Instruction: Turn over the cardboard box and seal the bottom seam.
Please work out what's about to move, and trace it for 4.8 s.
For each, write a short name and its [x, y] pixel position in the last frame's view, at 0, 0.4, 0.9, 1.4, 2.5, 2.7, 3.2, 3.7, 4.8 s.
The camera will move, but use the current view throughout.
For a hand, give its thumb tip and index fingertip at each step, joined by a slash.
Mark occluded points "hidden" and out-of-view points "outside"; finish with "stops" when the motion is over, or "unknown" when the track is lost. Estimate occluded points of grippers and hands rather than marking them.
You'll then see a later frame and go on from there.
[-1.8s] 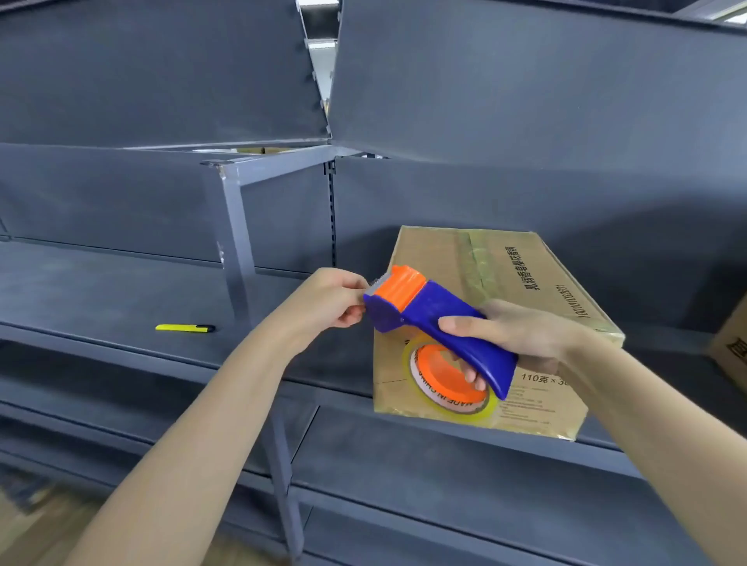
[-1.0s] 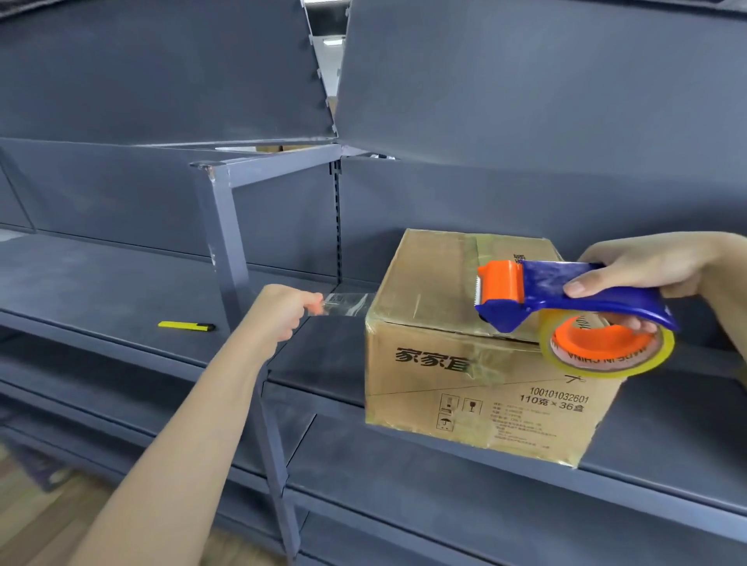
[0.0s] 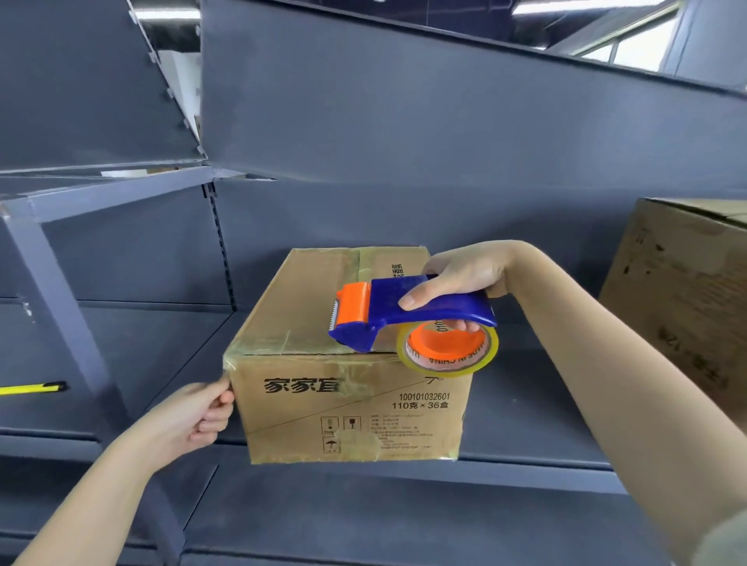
blue and orange tape dispenser: [414, 317] [421, 317] [419, 318] [372, 320] [526, 328] [520, 338] [491, 343] [516, 366] [512, 355]
left hand: [231, 371]/[222, 400] [205, 340]/[229, 345] [347, 372]/[301, 336] [306, 373]/[283, 340] [411, 375]/[374, 301] [464, 375]/[424, 314] [412, 381]/[382, 342] [440, 353]/[416, 309] [440, 340]/[415, 323]
right hand: [394, 303]/[413, 319] [401, 302]/[416, 319] [394, 305]/[416, 317] [349, 299]/[374, 317] [527, 315]/[526, 327] [516, 330]/[523, 338] [483, 334]/[504, 342] [515, 357]/[519, 368] [480, 333]/[516, 348]

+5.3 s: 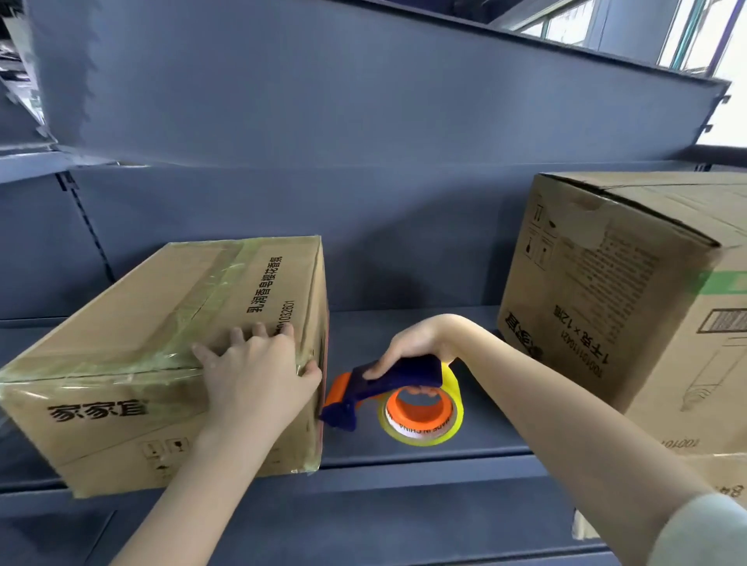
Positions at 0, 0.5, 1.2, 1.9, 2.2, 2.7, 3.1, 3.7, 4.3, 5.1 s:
blue and orange tape dispenser: [393, 393] [399, 378] [381, 405] stops
left hand: [311, 358]/[289, 322] [341, 355]/[308, 317] [304, 380]/[301, 351] [202, 384]/[199, 340] [160, 387]/[179, 335] [165, 402]/[164, 359] [128, 392]/[127, 357] [19, 400]/outside outside/[1, 425] outside/[0, 418]
right hand: [362, 379]/[392, 389] [379, 382]/[392, 390] [302, 372]/[300, 334] [279, 374]/[257, 342] [203, 372]/[196, 334] [169, 391]/[172, 337] [157, 381]/[133, 345] [21, 395]/[8, 350] [23, 391]/outside outside

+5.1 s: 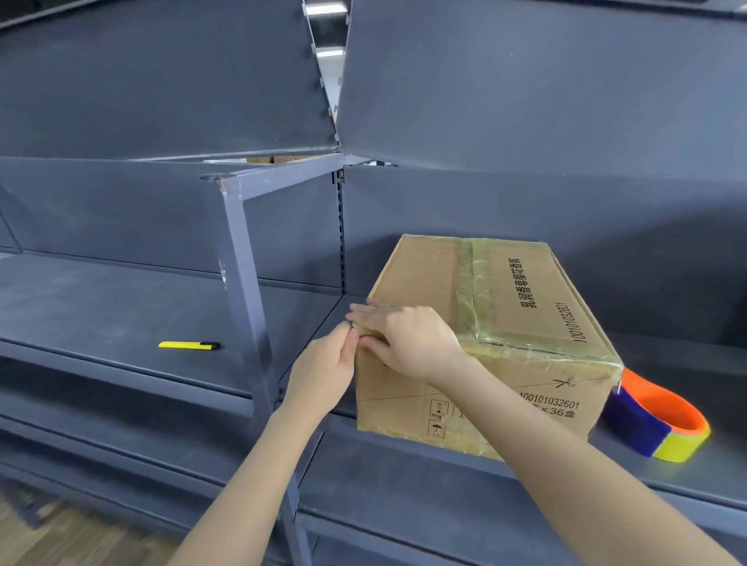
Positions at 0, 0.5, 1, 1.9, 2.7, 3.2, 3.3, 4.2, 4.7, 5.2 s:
small cardboard box with red stripe: [481, 344] [501, 352] [519, 363] [516, 365] [458, 347] [476, 347] [477, 347] [487, 347] [480, 345] [473, 350]
left hand: [354, 327]/[355, 347] [342, 318]/[383, 284] [393, 327]/[425, 310] [400, 332]/[426, 313] [412, 317]/[398, 305] [363, 308]/[350, 330] [362, 308]/[348, 318] [352, 314]/[350, 310] [365, 338]/[376, 322] [377, 350]/[391, 331]
right hand: [360, 332]/[342, 309] [391, 362]/[373, 345] [429, 378]/[414, 361] [467, 379]/[441, 361] [610, 357]/[561, 324] [509, 367]/[526, 334] [506, 367]/[522, 332] [468, 364]/[479, 313] [445, 350]/[433, 324] [380, 381]/[402, 330]

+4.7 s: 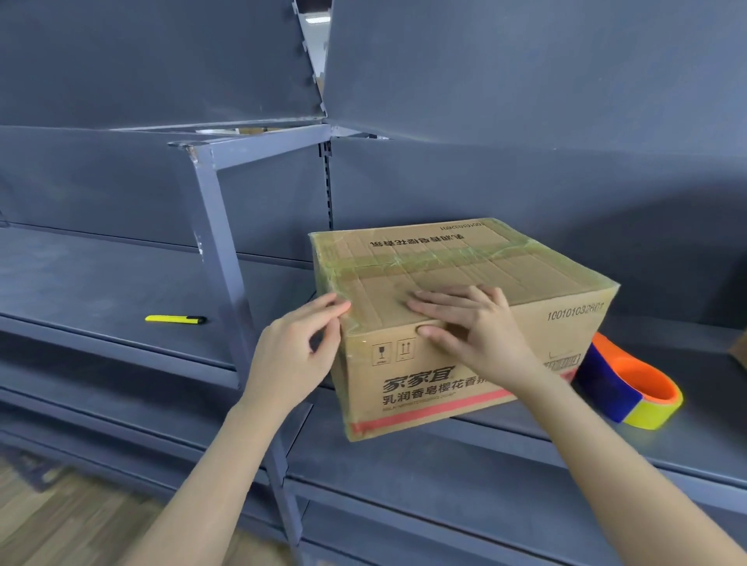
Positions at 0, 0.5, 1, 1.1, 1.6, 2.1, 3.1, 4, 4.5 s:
small cardboard box with red stripe: [453, 323] [445, 328] [440, 334] [440, 332] [455, 332] [461, 335] [484, 332] [470, 336] [453, 326]
left hand: [336, 315]/[348, 300] [348, 328]/[362, 309] [401, 342]/[416, 323] [402, 340]/[419, 322] [392, 324]/[400, 307] [377, 336]/[339, 278] [375, 359]/[377, 365] [380, 332]/[351, 285] [442, 335]/[443, 298]
right hand: [415, 327]/[405, 302] [348, 358]/[374, 308] [508, 352]/[491, 324] [507, 353]/[494, 327] [553, 342]/[530, 334] [457, 352]/[469, 304] [437, 322]/[434, 279] [420, 334]/[417, 293] [491, 338]/[487, 313]

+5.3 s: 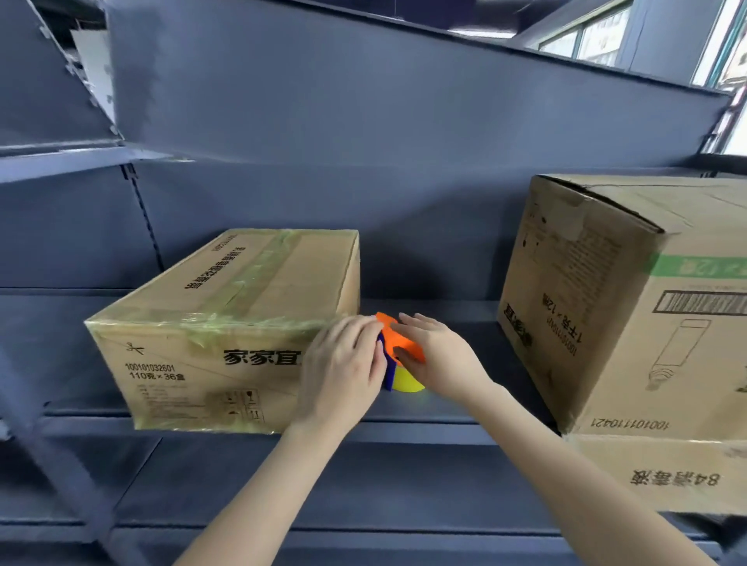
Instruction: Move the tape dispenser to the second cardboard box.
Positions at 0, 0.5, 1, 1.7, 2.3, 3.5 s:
blue and orange tape dispenser: [398, 352] [421, 350] [416, 338] [545, 190] [684, 155] outside
large cardboard box with green stripe: [636, 321] [636, 321] [636, 321] [636, 321] [636, 321] [677, 312]
left hand: [372, 337]/[376, 327] [387, 382]/[378, 350] [388, 381]/[395, 346] [517, 259]/[524, 243] [665, 244]/[637, 202] [624, 246]/[605, 212]
right hand: [394, 349]/[387, 319] [426, 381]/[426, 358] [404, 360]/[412, 361] [538, 206]/[547, 219] [674, 163]/[683, 162] outside

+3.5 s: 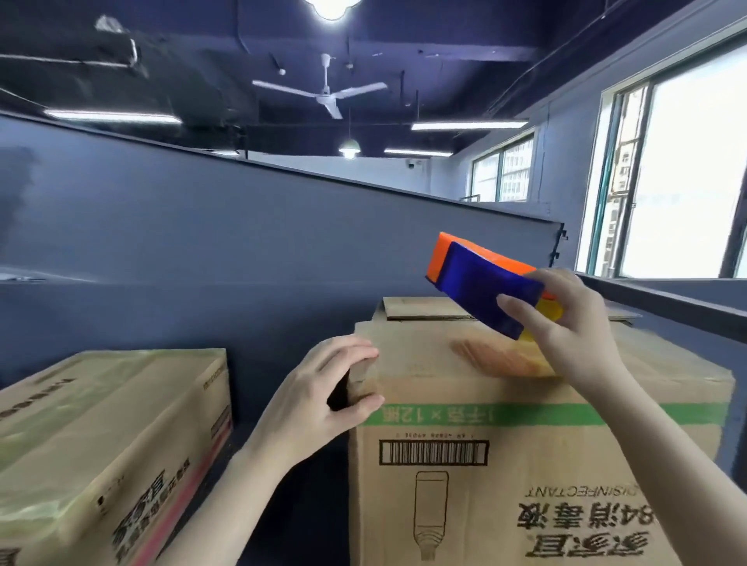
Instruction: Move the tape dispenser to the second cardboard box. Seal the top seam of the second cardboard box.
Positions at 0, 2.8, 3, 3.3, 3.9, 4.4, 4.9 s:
blue and orange tape dispenser: [490, 287] [448, 317] [448, 317] [440, 320] [433, 305] [422, 288] [415, 281]
large cardboard box with green stripe: [531, 438] [443, 452] [450, 455] [467, 441] [463, 405] stops
right hand: [491, 295]/[501, 286] [617, 347]/[606, 348] [598, 333]/[604, 354] [416, 294]/[455, 310] [445, 316]/[448, 305] [428, 278]/[435, 266] [414, 316]/[413, 244]

